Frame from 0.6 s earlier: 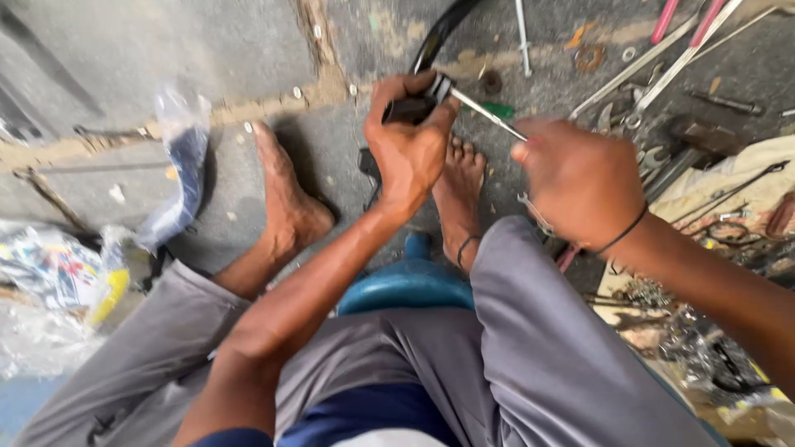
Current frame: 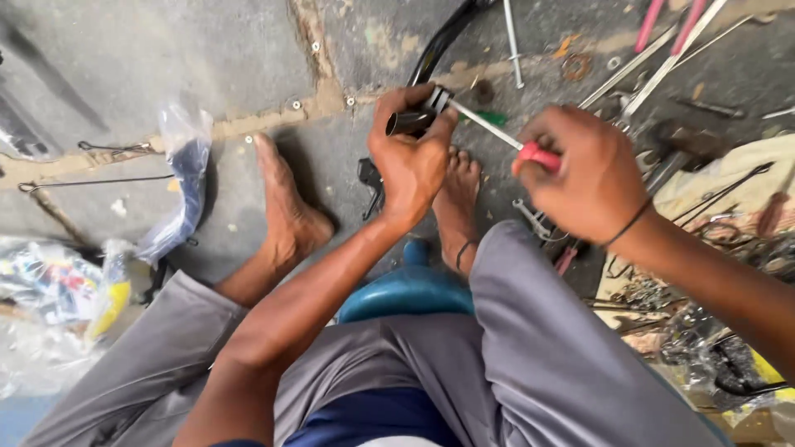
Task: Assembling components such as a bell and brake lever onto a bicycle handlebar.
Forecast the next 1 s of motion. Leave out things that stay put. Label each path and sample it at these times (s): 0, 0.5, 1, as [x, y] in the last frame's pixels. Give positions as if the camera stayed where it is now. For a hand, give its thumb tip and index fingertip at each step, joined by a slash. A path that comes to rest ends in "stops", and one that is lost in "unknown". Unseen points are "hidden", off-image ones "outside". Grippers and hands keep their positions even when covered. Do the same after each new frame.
right hand: [517, 173]/[523, 152] [527, 156]/[528, 132] [530, 158]/[522, 153]

